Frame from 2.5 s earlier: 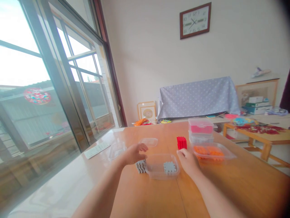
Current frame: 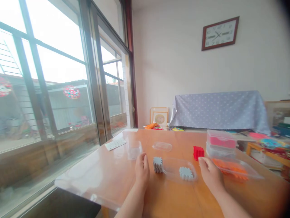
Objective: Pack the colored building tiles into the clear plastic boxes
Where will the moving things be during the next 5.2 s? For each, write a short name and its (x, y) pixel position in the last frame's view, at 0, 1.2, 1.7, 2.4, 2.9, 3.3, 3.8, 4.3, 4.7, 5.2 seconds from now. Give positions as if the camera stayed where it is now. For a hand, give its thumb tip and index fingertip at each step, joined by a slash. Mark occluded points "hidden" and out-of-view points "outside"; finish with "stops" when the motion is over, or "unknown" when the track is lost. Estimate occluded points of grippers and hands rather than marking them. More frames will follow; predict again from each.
gray building tile: (158, 160) (156, 160) (156, 160) (183, 170) (183, 170) (183, 170) (184, 171) (185, 172) hidden hidden
gray building tile: hidden hidden hidden (157, 160) (157, 160) (157, 160) (157, 161) (178, 161) (184, 169) (184, 169)
left hand: (145, 156)/(147, 155) (148, 160)/(150, 159) (149, 161)/(150, 159) (149, 160)/(150, 158) (150, 161)/(151, 160) stops
right hand: (200, 160)/(199, 163) (157, 167)/(155, 158) (157, 166)/(156, 157) (192, 174)/(186, 166) (185, 168)/(186, 170) (158, 166)/(157, 162) (157, 167)/(157, 164) (180, 167)/(173, 159) (192, 170)/(185, 167) (188, 172)/(186, 170)

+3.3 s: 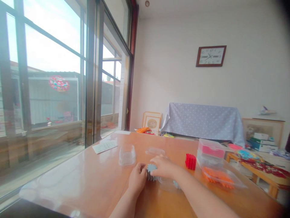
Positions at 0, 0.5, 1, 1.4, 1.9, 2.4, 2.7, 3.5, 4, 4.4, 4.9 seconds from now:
gray building tile: (152, 167) (151, 168) (173, 169) (178, 177) (178, 177) hidden hidden (179, 178) stops
gray building tile: hidden hidden (152, 169) (152, 169) (152, 169) (152, 169) (152, 169) (160, 164) (164, 178) stops
right hand: (153, 174)/(152, 169) (152, 174)/(152, 171) (176, 175)/(169, 167) (187, 178)/(180, 175) (183, 181)/(181, 179) (170, 180)/(170, 179) (156, 175)/(153, 166) (162, 170)/(157, 162) (170, 178)/(166, 175) (163, 178)/(164, 179) (154, 174)/(151, 171)

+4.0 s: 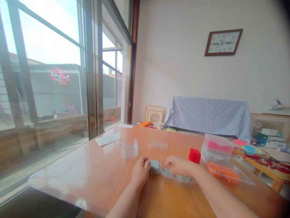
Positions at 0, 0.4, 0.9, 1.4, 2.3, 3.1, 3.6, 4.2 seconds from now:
gray building tile: (155, 163) (155, 163) (154, 163) (169, 162) hidden (165, 172) hidden hidden
gray building tile: hidden hidden hidden (155, 164) (155, 164) (156, 159) (166, 171) (166, 170)
right hand: (173, 172)/(169, 169) (166, 172)/(167, 173) (157, 168)/(154, 165) (172, 167)/(167, 160) unknown

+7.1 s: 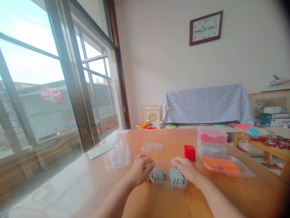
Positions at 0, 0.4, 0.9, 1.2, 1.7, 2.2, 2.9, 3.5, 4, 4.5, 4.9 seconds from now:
gray building tile: hidden (145, 172) (146, 162) (161, 164) (160, 172) (158, 172) (158, 172) hidden hidden hidden hidden
gray building tile: hidden hidden (147, 175) (147, 175) (147, 175) (147, 175) (143, 166) (160, 172) stops
left hand: (154, 165)/(155, 170) (141, 181)/(144, 167) (144, 169)/(145, 162) (156, 170)/(159, 163) (157, 174)/(161, 173) (149, 169)/(154, 168) (141, 172)/(142, 163) (157, 176)/(160, 172) (158, 174)/(161, 179) (147, 166)/(152, 164) (141, 180)/(145, 170)

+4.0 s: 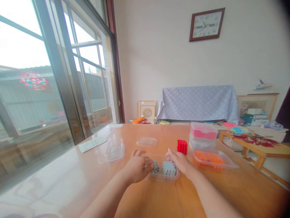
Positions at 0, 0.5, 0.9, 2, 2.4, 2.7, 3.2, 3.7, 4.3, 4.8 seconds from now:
gray building tile: (140, 167) (140, 167) (139, 167) (153, 164) (151, 161) stops
gray building tile: hidden hidden hidden hidden (142, 169) (139, 168) (135, 162) (162, 159) (168, 165) (167, 163)
left hand: (153, 166)/(154, 171) (142, 159)/(147, 158) (135, 172)/(138, 163) (148, 166)/(152, 163) (142, 161)/(147, 160) (137, 172)/(141, 162) (134, 165)/(135, 157) (159, 165)/(162, 155) (163, 167)/(167, 161) (149, 152)/(152, 151)
right hand: (169, 150)/(166, 156) (170, 149)/(167, 156) (170, 149)/(167, 156) (170, 148)/(167, 154) (171, 148)/(167, 154) (172, 147)/(167, 154) (172, 147)/(168, 154) (173, 146)/(169, 152) (175, 145)/(170, 152) (174, 148)/(174, 155)

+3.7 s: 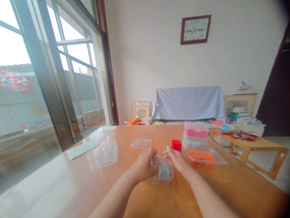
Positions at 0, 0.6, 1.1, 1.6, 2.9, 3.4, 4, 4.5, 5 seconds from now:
gray building tile: (157, 161) (163, 166) stops
clear plastic lid: (141, 144) (141, 144) (141, 144) (141, 144) (143, 143) (138, 135) (150, 143) (155, 157) (156, 163)
left hand: (154, 168)/(157, 157) (158, 169)/(162, 163) (144, 155)/(146, 153) (141, 160)/(142, 157) (150, 147)/(147, 141) (142, 134)/(142, 135) (137, 137)/(137, 140) (135, 148)/(139, 152) (138, 156)/(137, 159)
right hand: (168, 147)/(164, 154) (169, 146)/(165, 153) (169, 149)/(169, 156) (168, 156)/(166, 157) (169, 147)/(170, 155) (170, 147)/(171, 154) (174, 144)/(170, 143) (169, 150)/(167, 152) (167, 153)/(166, 155)

